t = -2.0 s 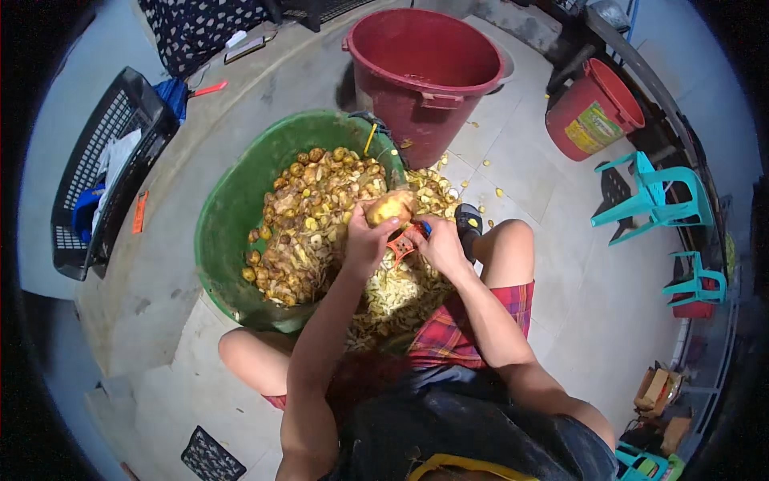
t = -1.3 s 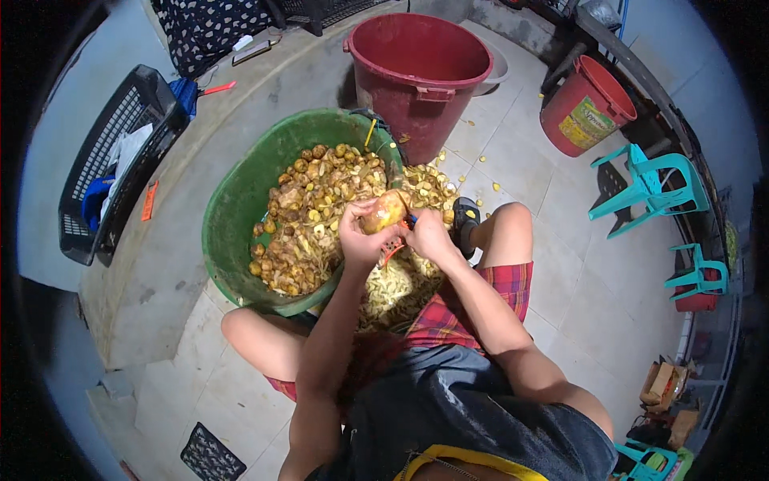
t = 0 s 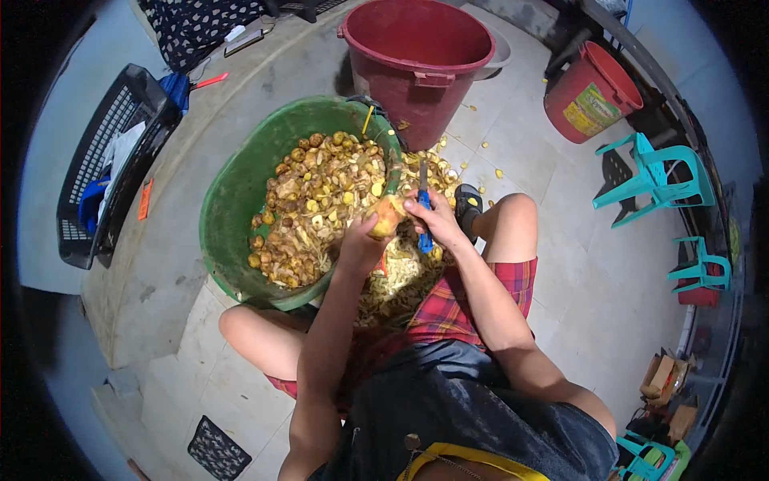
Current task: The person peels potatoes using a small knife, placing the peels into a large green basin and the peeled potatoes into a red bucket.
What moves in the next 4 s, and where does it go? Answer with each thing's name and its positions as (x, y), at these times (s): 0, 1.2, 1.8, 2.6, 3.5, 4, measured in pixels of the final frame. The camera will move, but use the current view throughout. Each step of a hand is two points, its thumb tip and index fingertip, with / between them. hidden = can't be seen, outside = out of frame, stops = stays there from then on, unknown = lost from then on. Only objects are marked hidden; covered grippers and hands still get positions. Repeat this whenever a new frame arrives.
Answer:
small blue-handled knife: (424, 204) (407, 215) (401, 227) (435, 225) (391, 215) (397, 224)
large oblong potato: (386, 218) (381, 216) (384, 217) (356, 193) (305, 212) (288, 219)
left hand: (370, 213)/(382, 201) (367, 205)/(383, 205) (366, 204)/(389, 212) (353, 209)/(354, 207) (298, 218)/(281, 220) (296, 213)/(284, 213)
right hand: (410, 197)/(407, 199) (384, 240)/(410, 228) (385, 232)/(407, 228) (430, 188)/(430, 220) (388, 217)/(407, 223) (395, 229)/(412, 233)

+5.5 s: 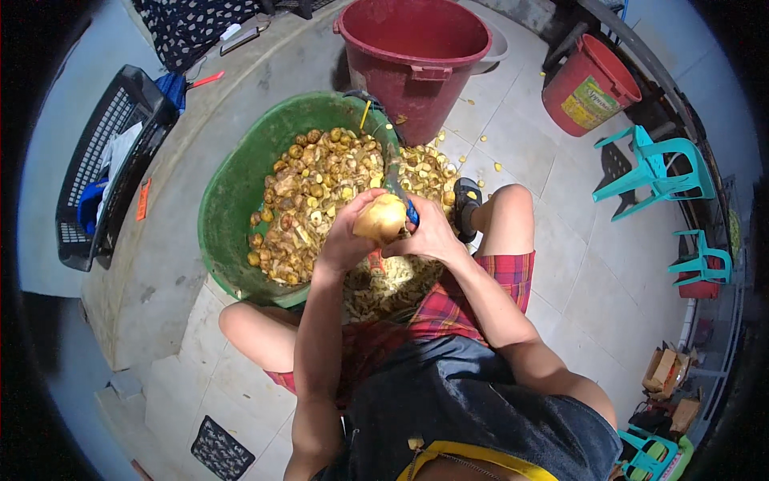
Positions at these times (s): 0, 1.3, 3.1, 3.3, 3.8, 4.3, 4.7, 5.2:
large oblong potato: (381, 218) (379, 199) (391, 215) (386, 208) (384, 209) (390, 212) (389, 203) (387, 209)
left hand: (384, 243)/(384, 192) (389, 218)/(370, 179) (394, 247)/(391, 190) (397, 238)/(380, 182) (386, 233)/(378, 181) (386, 240)/(388, 186) (395, 231)/(381, 179) (390, 233)/(379, 180)
right hand: (384, 250)/(394, 214) (391, 222)/(402, 214) (391, 250)/(407, 217) (389, 239)/(406, 217) (389, 239)/(408, 213) (391, 246)/(402, 211) (387, 236)/(401, 214) (393, 241)/(411, 215)

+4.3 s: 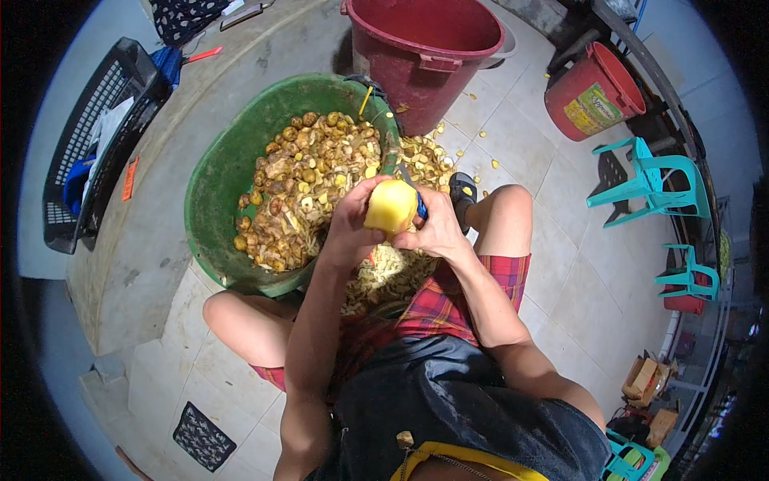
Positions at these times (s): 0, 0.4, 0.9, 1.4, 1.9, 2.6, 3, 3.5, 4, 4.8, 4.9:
large oblong potato: (392, 207) (391, 197) (388, 203) (384, 190) (395, 202) (390, 190) (393, 197) (398, 200) (389, 188) (398, 201) (396, 197)
left hand: (387, 237)/(390, 178) (396, 228)/(383, 171) (391, 229)/(381, 172) (394, 221)/(378, 167) (391, 226)/(390, 173) (398, 215)/(379, 170) (390, 216)/(385, 173) (397, 226)/(395, 175) (399, 212)/(377, 166) (400, 235)/(392, 174) (401, 231)/(386, 172)
right hand: (389, 242)/(401, 205) (386, 231)/(401, 208) (393, 237)/(410, 209) (391, 226)/(410, 207) (394, 238)/(406, 203) (399, 212)/(419, 213) (393, 227)/(410, 204) (391, 231)/(410, 212) (396, 209)/(411, 205) (393, 237)/(411, 211) (395, 229)/(414, 214)

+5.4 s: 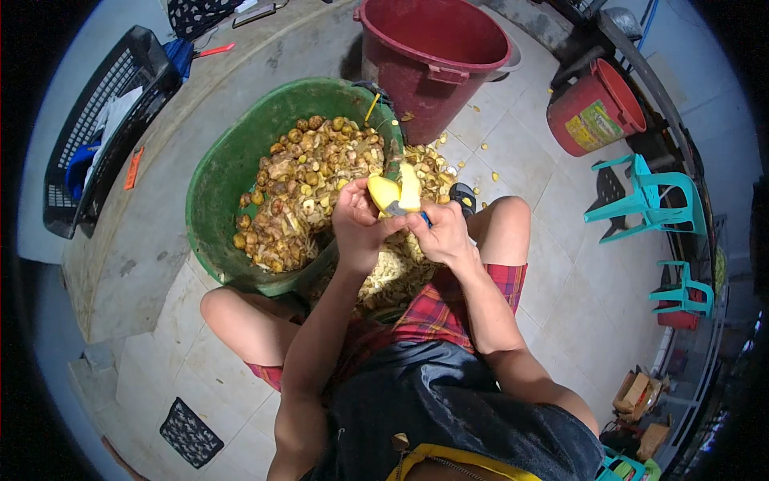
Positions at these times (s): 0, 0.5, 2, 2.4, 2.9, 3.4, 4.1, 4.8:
small blue-handled knife: (416, 215) (427, 213) (420, 211) (424, 209) (423, 199) (421, 206) (425, 203) (420, 219)
large oblong potato: (386, 195) (403, 208) (394, 198) (398, 202) (390, 195) (401, 213) (400, 208) (403, 204)
left hand: (405, 219)/(376, 177) (400, 238)/(397, 181) (395, 216)/(381, 183) (395, 223)/(381, 186) (385, 209)/(388, 173) (398, 236)/(402, 190) (393, 224)/(400, 184) (405, 231)/(397, 184)
right hand: (405, 217)/(417, 221) (393, 242)/(406, 207) (399, 215)/(412, 208) (397, 218)/(412, 214) (400, 206)/(413, 207) (394, 242)/(401, 214) (395, 234)/(408, 211) (400, 222)/(414, 222)

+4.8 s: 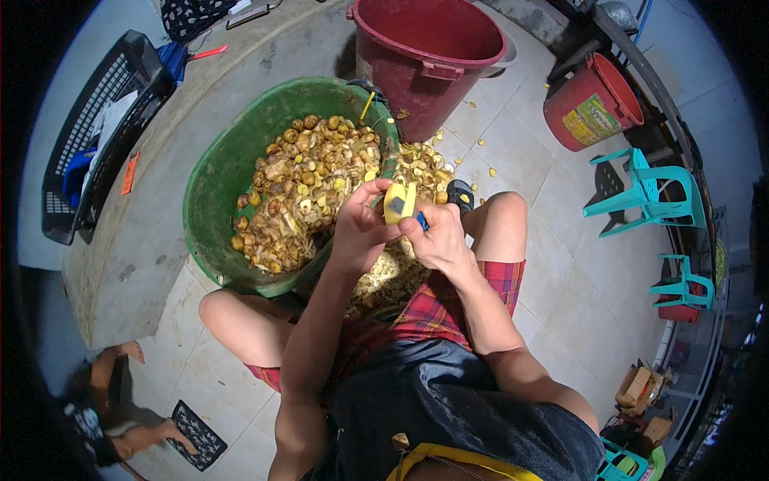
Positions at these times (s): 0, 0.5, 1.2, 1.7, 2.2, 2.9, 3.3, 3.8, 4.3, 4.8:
small blue-handled knife: (416, 216) (426, 203) (425, 215) (427, 215) (430, 216) (449, 204) (465, 203) (407, 257) (409, 251) (411, 226)
large oblong potato: (398, 202) (400, 205) (377, 189) (375, 188) (371, 188) (407, 249) (375, 11) hidden hidden hidden
orange peeler: hidden hidden hidden hidden (363, 253) (363, 253) (363, 253) (363, 253) (379, 243) (396, 231)
left hand: (400, 228)/(392, 182) (391, 219)/(387, 189) (370, 195)/(361, 191) (366, 191)/(363, 177) (359, 189)/(368, 178) (403, 239)/(407, 236) (352, 77)/(369, 69) (242, 237)/(244, 237) (258, 239)/(246, 236) (249, 268)/(242, 261)
right hand: (395, 220)/(410, 219) (400, 218)/(416, 212) (432, 182)/(422, 222) (433, 182)/(427, 224) (433, 181)/(428, 224) (463, 174)/(446, 206) (476, 176)/(461, 205) (386, 266)/(382, 262) (373, 258)/(373, 253) (358, 268)/(359, 264)

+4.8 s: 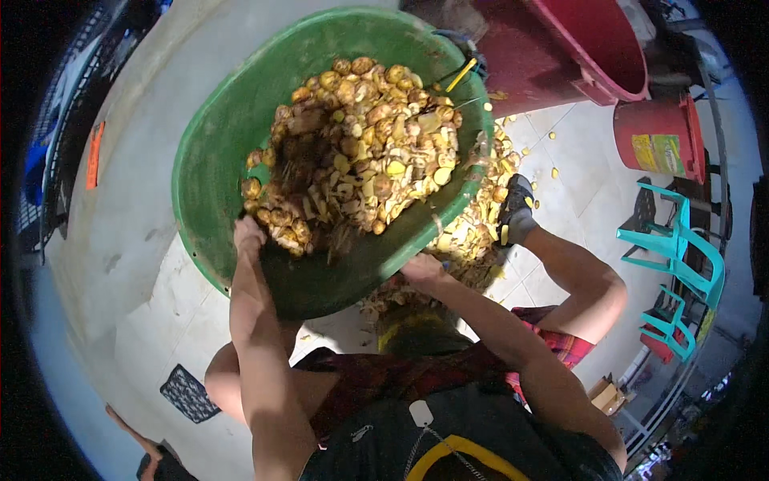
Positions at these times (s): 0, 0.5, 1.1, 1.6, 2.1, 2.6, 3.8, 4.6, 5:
small blue-handled knife: (471, 233) (503, 215) (497, 274) (492, 269) (517, 248) (502, 265) (509, 267) (513, 262) (505, 276)
small round potato: hidden (360, 159) (500, 273) (500, 283) (498, 282) (487, 269) (497, 278) (494, 289) (495, 288)
orange peeler: (464, 254) (495, 251) (487, 296) (477, 296) (499, 284) (488, 297) (488, 299) (494, 295) (481, 310)
left hand: (259, 233)/(250, 223) (354, 176)/(358, 169) (506, 302)/(504, 253) (504, 313)/(501, 259) (497, 300)/(504, 262) (492, 299)/(493, 256) (489, 294)/(499, 256) (485, 296)/(496, 261) (487, 296)/(489, 254)
right hand: (400, 269)/(401, 264) (508, 241)/(511, 223) (494, 282)/(509, 258) (492, 277)/(504, 259) (506, 268)/(517, 254) (499, 280)/(512, 265) (493, 283)/(504, 261) (488, 287)/(503, 269) (485, 293)/(502, 267)

